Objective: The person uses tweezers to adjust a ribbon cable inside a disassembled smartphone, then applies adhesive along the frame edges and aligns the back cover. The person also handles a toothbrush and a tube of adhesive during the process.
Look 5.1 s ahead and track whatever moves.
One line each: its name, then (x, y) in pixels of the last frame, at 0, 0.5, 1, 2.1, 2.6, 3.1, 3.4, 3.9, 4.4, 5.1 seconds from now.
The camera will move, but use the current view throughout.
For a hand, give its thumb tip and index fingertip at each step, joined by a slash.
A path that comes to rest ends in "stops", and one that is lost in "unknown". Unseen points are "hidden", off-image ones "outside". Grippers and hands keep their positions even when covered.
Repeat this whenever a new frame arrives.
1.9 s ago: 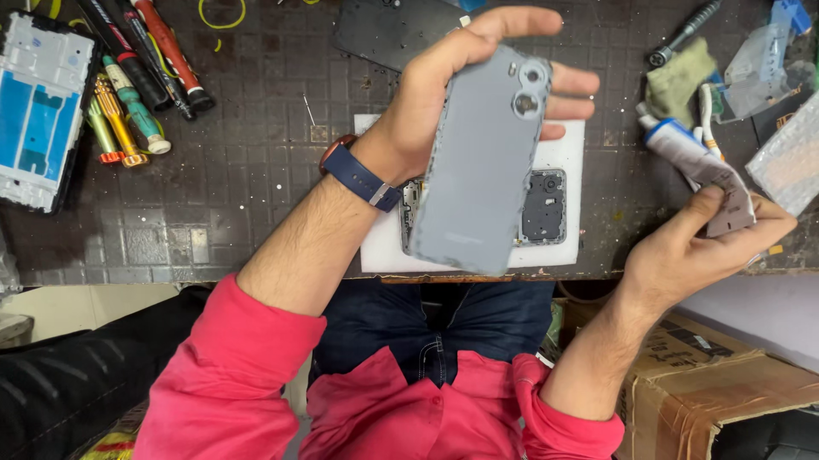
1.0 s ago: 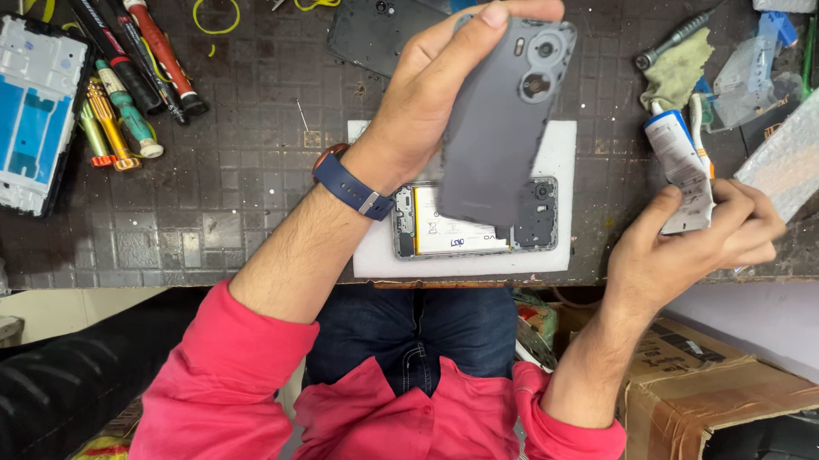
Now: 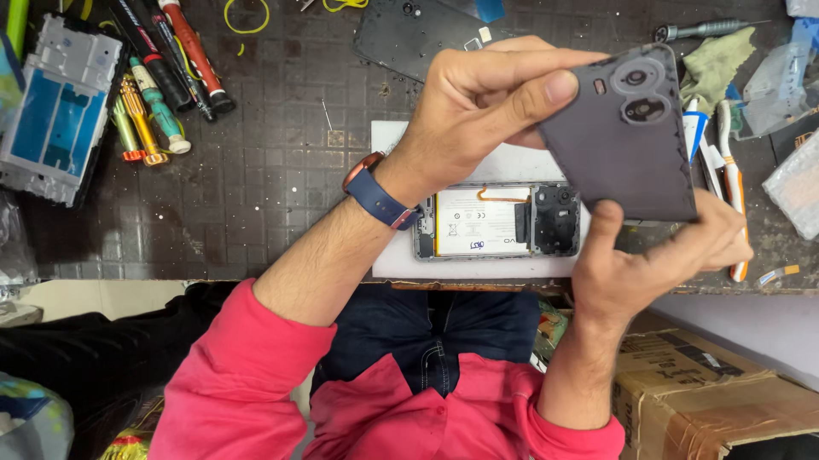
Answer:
grey phone back cover: (623, 138) (678, 199) (679, 194) (676, 209) (668, 215) (682, 203) (678, 204) (676, 120) (683, 136) (694, 215)
left hand: (564, 88)/(594, 66) (570, 148)/(583, 132) (562, 143)/(578, 120) (589, 136)/(586, 123) (580, 131)/(555, 134) (593, 126)/(582, 122) (597, 136)/(588, 126) (574, 97)/(568, 93) (575, 98)/(576, 96) (573, 155)/(553, 155)
right hand: (611, 208)/(684, 201) (720, 259)/(768, 251) (710, 261)/(773, 253) (716, 271)/(782, 262) (707, 278)/(748, 257) (732, 273)/(781, 248) (742, 291)/(774, 249) (745, 263)/(686, 221) (685, 218)/(700, 187) (650, 217)/(662, 184)

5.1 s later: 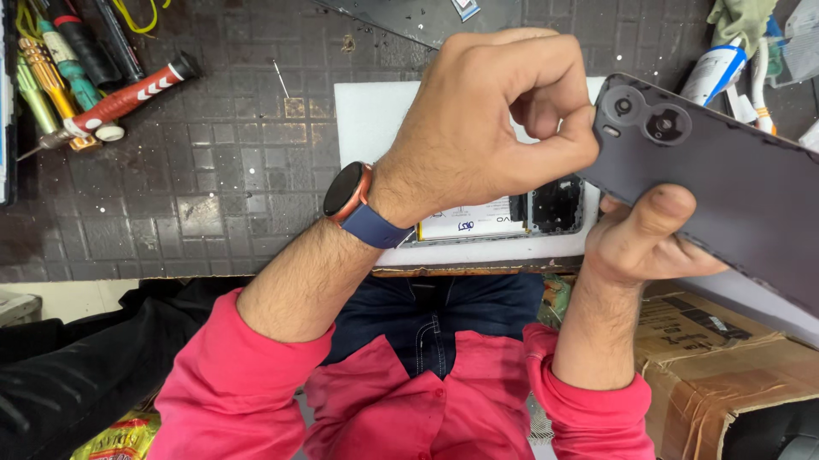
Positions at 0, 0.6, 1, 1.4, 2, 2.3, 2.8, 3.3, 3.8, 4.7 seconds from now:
grey phone back cover: (729, 189) (728, 162) (722, 173) (705, 172) (723, 147) (713, 140) (707, 137) (707, 138) (702, 138) (702, 127)
left hand: (583, 119)/(558, 120) (582, 82)/(559, 84) outside/(486, 84) (608, 123)/(602, 106) (592, 103)/(587, 100) (613, 122)/(582, 116) (588, 137)/(585, 129) (588, 139)/(571, 128) (596, 143)/(577, 133) (580, 97)/(576, 94)
right hand: (674, 190)/(686, 148) (719, 193)/(690, 168) (723, 194)/(742, 170) (706, 199)/(730, 146) (765, 193)/(720, 154) (739, 186)/(710, 144) (717, 188)/(707, 152) (724, 183)/(686, 145) (705, 190)/(690, 153) (693, 181)/(700, 134)

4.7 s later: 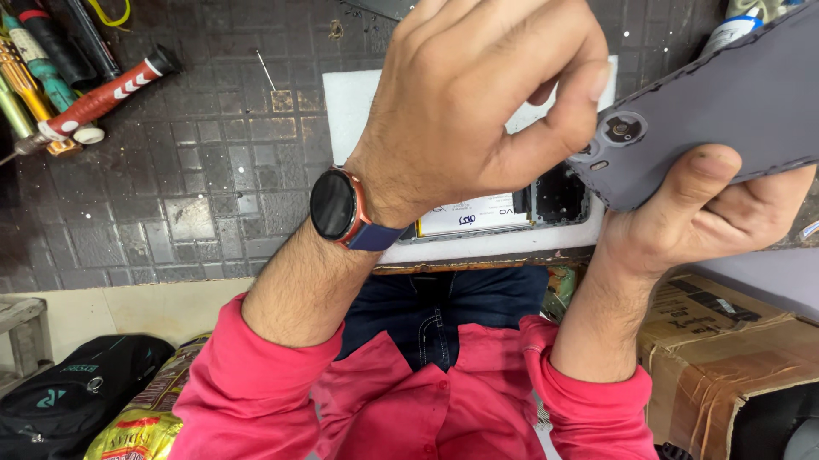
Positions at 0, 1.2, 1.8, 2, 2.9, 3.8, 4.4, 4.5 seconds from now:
grey phone back cover: (717, 109) (807, 75) (784, 80) (779, 84) (768, 98) (765, 97) (762, 138) (760, 152)
left hand: (579, 80)/(574, 77) (590, 106)/(581, 110) (589, 119)/(585, 119) (583, 118)/(586, 116) (601, 137)/(596, 131) (578, 131)/(575, 129) (628, 159)/(613, 142) (621, 166)/(617, 147)
right hand: (705, 170)/(715, 115) (688, 169)/(669, 123) (677, 160)/(666, 120) (679, 159)/(672, 118) (683, 171)/(671, 124) (680, 165)/(673, 119) (697, 200)/(678, 143) (703, 204)/(691, 147)

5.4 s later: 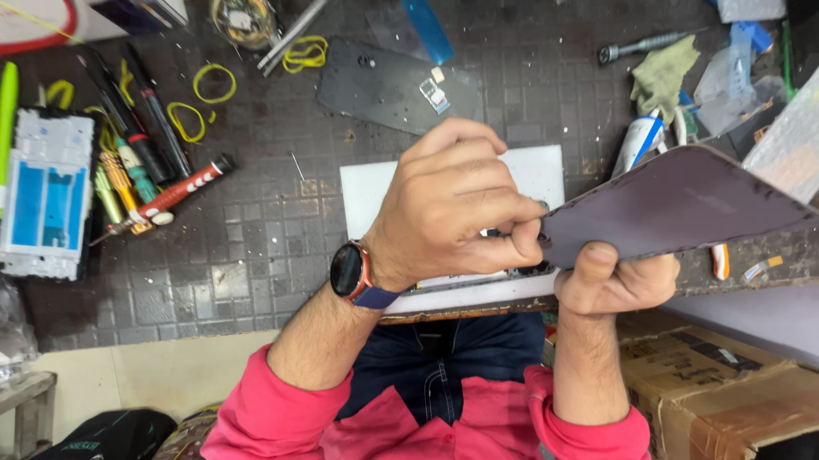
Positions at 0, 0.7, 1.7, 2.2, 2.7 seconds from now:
grey phone back cover: (668, 207) (598, 172) (629, 136) (591, 142) (627, 114)
left hand: (536, 218)/(528, 214) (540, 206)/(515, 195) (522, 184)/(515, 180) (508, 192)/(488, 198) (500, 183)/(494, 188)
right hand: (596, 246)/(597, 213) (627, 218)/(606, 162) (583, 184)/(572, 154) (567, 182)/(557, 159) (604, 171)/(603, 144)

